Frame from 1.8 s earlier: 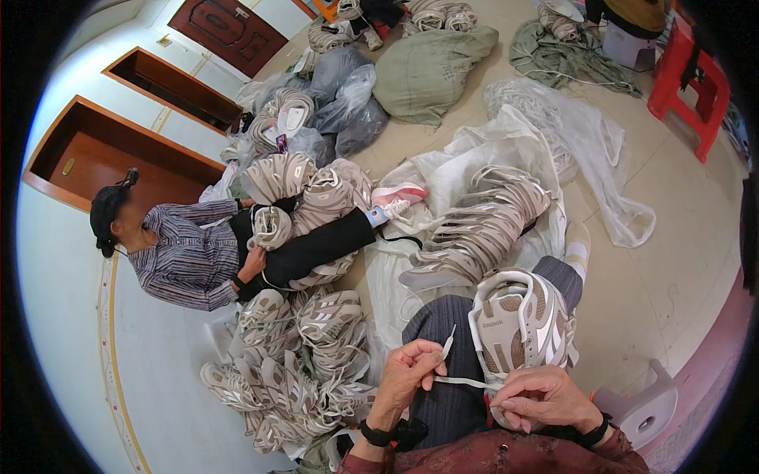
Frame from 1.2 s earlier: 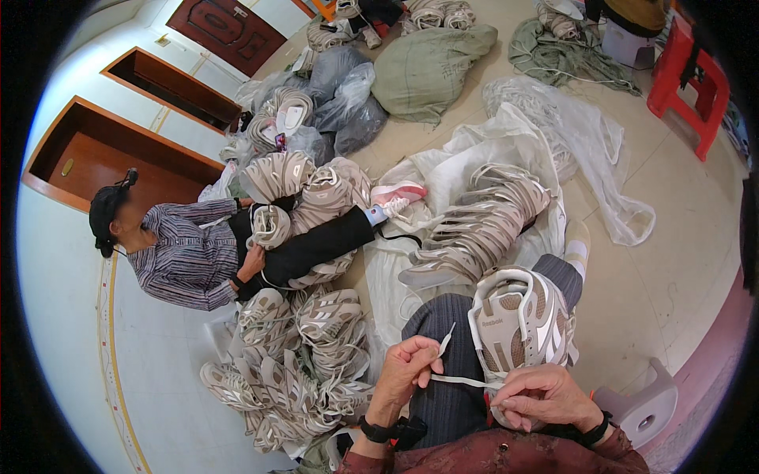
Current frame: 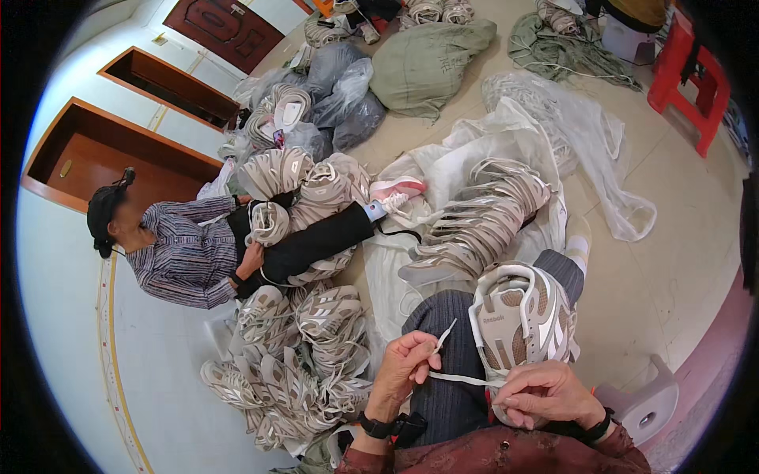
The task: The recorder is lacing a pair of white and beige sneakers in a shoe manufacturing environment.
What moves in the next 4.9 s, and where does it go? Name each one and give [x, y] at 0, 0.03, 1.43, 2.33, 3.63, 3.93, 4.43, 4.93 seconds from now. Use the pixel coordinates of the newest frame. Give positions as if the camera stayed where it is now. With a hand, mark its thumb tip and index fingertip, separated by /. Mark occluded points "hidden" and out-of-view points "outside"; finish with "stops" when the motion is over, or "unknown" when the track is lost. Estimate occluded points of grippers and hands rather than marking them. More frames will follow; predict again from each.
white and beige sneaker upper: [522, 332] [522, 332] [510, 341] [504, 353] [510, 358] [516, 345] [519, 352] [519, 344]
flat white shoelace: [467, 379] [467, 379] [475, 368] [499, 364] [507, 358] [514, 346] [511, 356] [492, 377]
left hand: [428, 343]/[434, 343] [428, 342]/[435, 343] [404, 337]/[413, 331] [465, 367]/[466, 351] [475, 354]/[474, 355] [468, 353]/[466, 355] [474, 361]/[472, 363] [483, 347]/[482, 354]
right hand: [510, 402]/[499, 402] [510, 402]/[499, 402] [512, 390]/[501, 390] [534, 371]/[532, 364] [538, 356]/[533, 345] [551, 320]/[546, 313] [548, 332]/[547, 328] [389, 240]/[378, 194]

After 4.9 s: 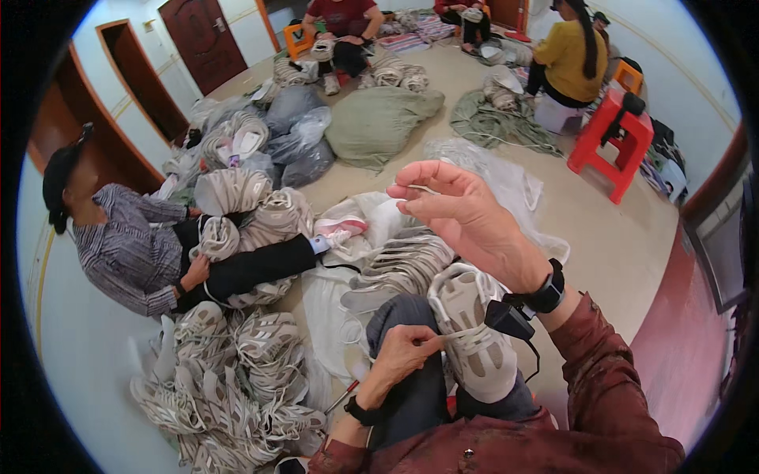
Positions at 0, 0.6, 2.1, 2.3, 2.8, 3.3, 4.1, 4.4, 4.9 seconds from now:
white and beige sneaker upper: [472, 332] [485, 332] [444, 325] [444, 323] [440, 332] [452, 329] [461, 330] [474, 337] [473, 338]
flat white shoelace: [467, 335] [459, 345] [450, 335] [450, 333] [458, 341] [467, 330] [473, 334] [455, 322] [469, 335]
left hand: [443, 336]/[440, 346] [453, 339]/[449, 347] [423, 340]/[426, 347] [428, 340]/[427, 347] [342, 359]/[344, 369] [191, 355]/[207, 346] [137, 387]/[133, 374] [157, 382]/[142, 364] [410, 333]/[418, 338]
right hand: [417, 202]/[409, 178] [355, 224]/[349, 208] [478, 339]/[472, 327] [475, 338]/[472, 325] [507, 340]/[509, 337] [570, 304]/[565, 307] [655, 290]/[652, 283] [681, 277]/[679, 273] [664, 296]/[662, 285]

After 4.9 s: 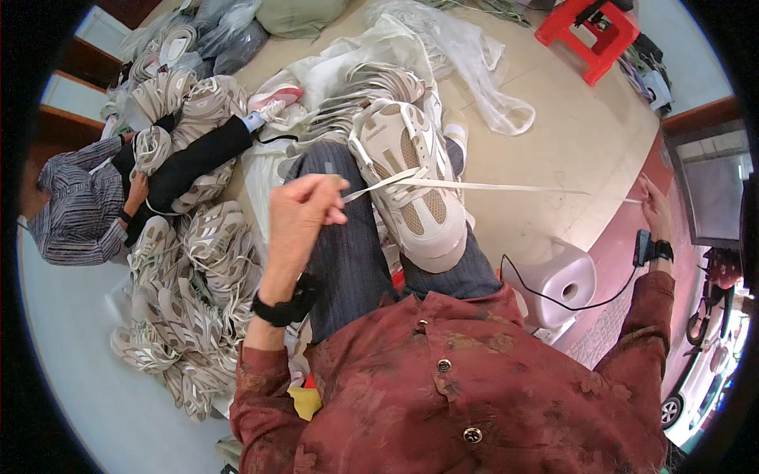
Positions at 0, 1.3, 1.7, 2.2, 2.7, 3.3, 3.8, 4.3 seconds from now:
flat white shoelace: [406, 181] [411, 184] [412, 183] [411, 184] [387, 194] [387, 199] [412, 178] [411, 178]
left hand: [330, 182]/[343, 189] [375, 187]/[367, 205] [374, 187]/[370, 202] [376, 187]/[370, 204] [372, 191]/[375, 206] [372, 192]/[370, 206] [372, 189]/[373, 181] [388, 185]/[385, 176]
right hand: [644, 189]/[642, 176] [457, 155]/[455, 159] [443, 156]/[445, 160] [438, 153]/[437, 148] [392, 167]/[390, 167] [391, 180]/[393, 179] [514, 61]/[510, 55] [421, 154]/[416, 142]

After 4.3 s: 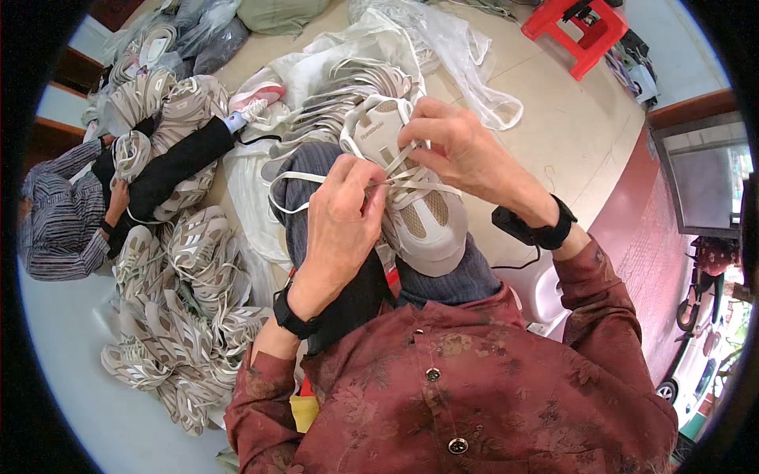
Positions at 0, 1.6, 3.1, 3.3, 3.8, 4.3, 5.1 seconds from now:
flat white shoelace: [407, 180] [410, 178] [427, 180] [430, 182] [427, 182] [426, 180] [420, 181]
left hand: [383, 188]/[380, 178] [360, 202]/[363, 211] [413, 162]/[422, 143] [415, 163]/[423, 144] [408, 171]/[414, 153] [408, 166]/[415, 147] [409, 164]/[413, 155]
right hand: [417, 154]/[412, 142] [558, 5]/outside [439, 162]/[437, 166] [442, 161]/[440, 165] [439, 164]/[439, 164] [440, 160]/[441, 153] [424, 159]/[435, 154]

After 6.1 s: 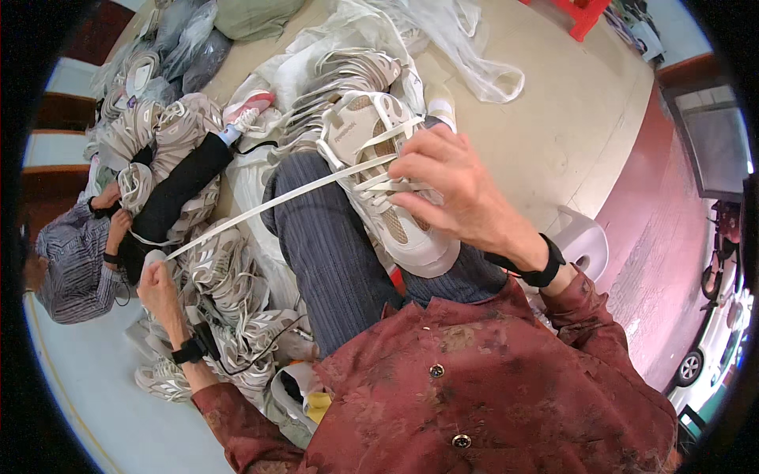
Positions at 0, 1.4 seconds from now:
left hand: [162, 262]/[164, 261] [135, 336]/[136, 335]
right hand: [404, 195]/[407, 175] [401, 161]/[395, 156]

